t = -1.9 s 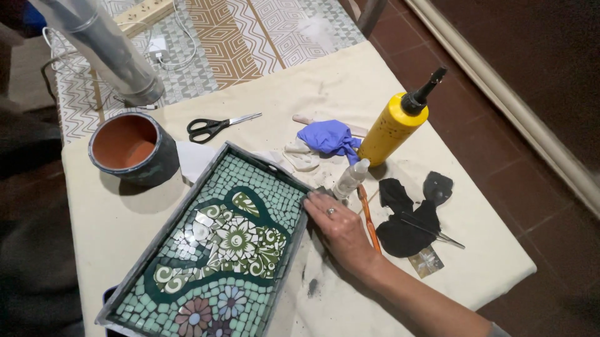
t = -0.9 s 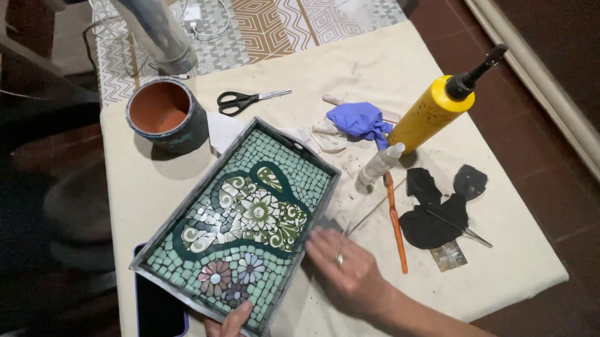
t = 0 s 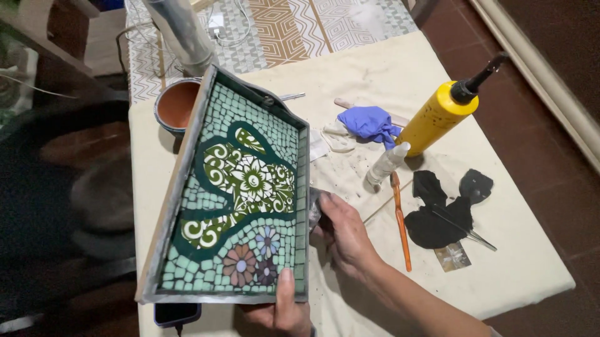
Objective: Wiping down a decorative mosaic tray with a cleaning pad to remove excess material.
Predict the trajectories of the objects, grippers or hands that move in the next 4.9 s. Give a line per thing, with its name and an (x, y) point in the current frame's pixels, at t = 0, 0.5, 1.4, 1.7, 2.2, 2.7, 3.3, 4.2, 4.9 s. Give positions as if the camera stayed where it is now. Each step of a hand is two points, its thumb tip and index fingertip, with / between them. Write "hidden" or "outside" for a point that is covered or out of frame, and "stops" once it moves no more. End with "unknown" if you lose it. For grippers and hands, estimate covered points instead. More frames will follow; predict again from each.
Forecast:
green mosaic wooden tray: (234, 192) (245, 198) (222, 208) stops
small dark gray abrasive pad: (317, 206) (312, 197) (361, 231) (351, 224) (345, 225) (348, 226) (342, 236) (348, 220) (347, 224)
left hand: (280, 283)/(250, 261) (239, 286)/(270, 266) (252, 293)/(210, 257) (248, 295)/(211, 260) stops
right hand: (319, 200)/(307, 200) (297, 213)/(290, 196) (369, 244)/(367, 227) (348, 238)/(344, 226) (332, 246)/(329, 231) (332, 249)/(331, 236) (327, 262)/(323, 249) (332, 252)/(330, 244) (335, 254)/(329, 245)

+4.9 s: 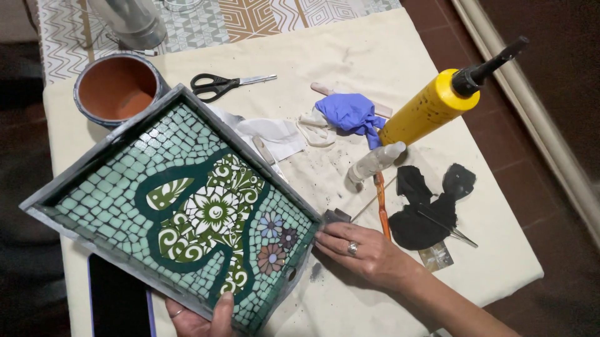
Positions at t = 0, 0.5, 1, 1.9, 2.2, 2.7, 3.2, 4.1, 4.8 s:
green mosaic wooden tray: (189, 209) (192, 210) (193, 212) (192, 206) (190, 208) (172, 211) (206, 191) (209, 198) (210, 200)
small dark gray abrasive pad: (335, 221) (335, 227) (352, 206) (343, 217) (343, 213) (350, 223) (317, 233) (304, 218) (300, 222)
left hand: (227, 304)/(178, 271) (228, 306)/(176, 271) (231, 304)/(180, 271) (225, 302)/(179, 272) (225, 301)/(178, 273) (228, 295)/(172, 276) (248, 293)/(207, 288) (255, 304)/(228, 288) (256, 304)/(229, 289)
right hand: (322, 254)/(316, 244) (319, 259)/(315, 247) (336, 230)/(333, 217) (325, 241)/(323, 227) (325, 236)/(323, 221) (362, 209)/(346, 208) (325, 247)/(315, 238) (297, 253)/(295, 247) (291, 251)/(292, 247)

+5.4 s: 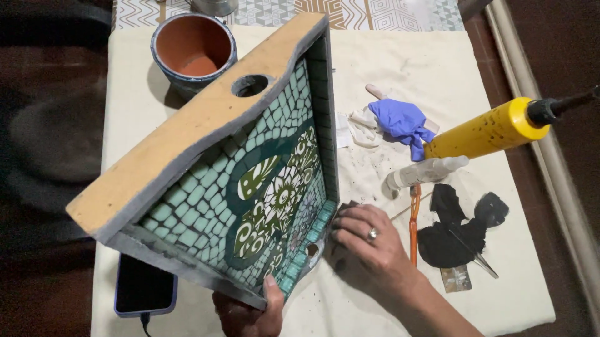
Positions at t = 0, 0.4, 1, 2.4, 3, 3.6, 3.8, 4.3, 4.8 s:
green mosaic wooden tray: (242, 171) (246, 170) (245, 171) (250, 164) (249, 166) (250, 168) (249, 168) (256, 165) (255, 168)
small dark gray abrasive pad: (345, 210) (344, 209) (343, 212) (315, 245) stops
left hand: (268, 285)/(254, 265) (271, 286)/(259, 260) (269, 286)/(248, 260) (274, 284)/(262, 251) (273, 282)/(259, 248) (273, 285)/(259, 247) (273, 283)/(259, 246) (275, 279)/(259, 247) (275, 280)/(260, 251)
right hand: (326, 243)/(330, 236) (324, 240)/(326, 239) (327, 239)/(329, 236) (303, 280)/(309, 274) (301, 280)/(307, 275) (300, 286)/(307, 278) (296, 288)/(305, 280) (302, 288)/(307, 276) (304, 289)/(307, 276)

